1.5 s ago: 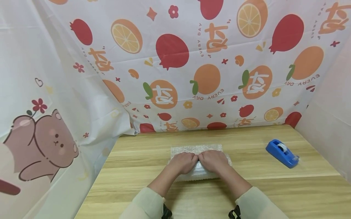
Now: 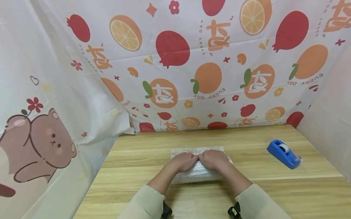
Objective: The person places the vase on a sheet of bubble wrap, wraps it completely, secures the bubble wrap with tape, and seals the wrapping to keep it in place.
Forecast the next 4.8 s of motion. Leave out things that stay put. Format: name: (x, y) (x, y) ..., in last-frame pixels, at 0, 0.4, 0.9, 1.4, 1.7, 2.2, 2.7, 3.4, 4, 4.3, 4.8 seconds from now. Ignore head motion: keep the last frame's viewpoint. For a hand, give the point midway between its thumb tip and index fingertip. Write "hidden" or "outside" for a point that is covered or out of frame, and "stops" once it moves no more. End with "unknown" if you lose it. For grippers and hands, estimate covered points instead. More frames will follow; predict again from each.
right hand: (193, 158) (193, 158) (190, 155) (186, 164) (187, 169) stops

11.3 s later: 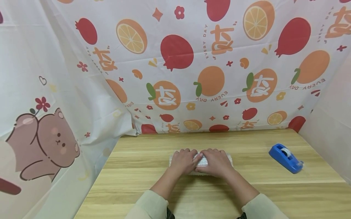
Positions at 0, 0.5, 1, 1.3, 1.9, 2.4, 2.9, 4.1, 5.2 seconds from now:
left hand: (190, 155) (190, 154) (190, 153) (189, 152) (189, 151) (188, 151) (189, 151) (186, 151) (184, 147)
right hand: (188, 163) (188, 162) (188, 159) (189, 157) (189, 156) (189, 155) (189, 156) (191, 148) (190, 150)

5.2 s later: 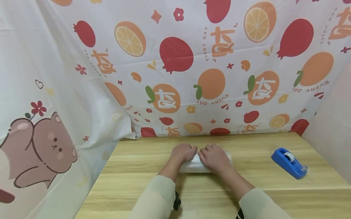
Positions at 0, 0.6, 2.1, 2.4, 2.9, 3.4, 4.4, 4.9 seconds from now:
right hand: (191, 154) (188, 161) (191, 161) stops

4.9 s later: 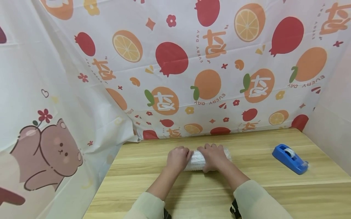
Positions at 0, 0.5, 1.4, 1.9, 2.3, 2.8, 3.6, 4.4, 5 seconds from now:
left hand: (181, 154) (183, 163) (182, 162) (182, 161) (182, 163) stops
right hand: (192, 160) (192, 160) (192, 161) (193, 165) (194, 166) (195, 167) (195, 167) (194, 167) (193, 163)

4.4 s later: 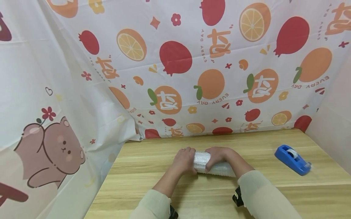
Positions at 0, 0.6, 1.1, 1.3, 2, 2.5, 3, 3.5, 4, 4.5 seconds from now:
right hand: (196, 166) (195, 163) (196, 161) (197, 160) (197, 159) (197, 158) (196, 158) (196, 159) stops

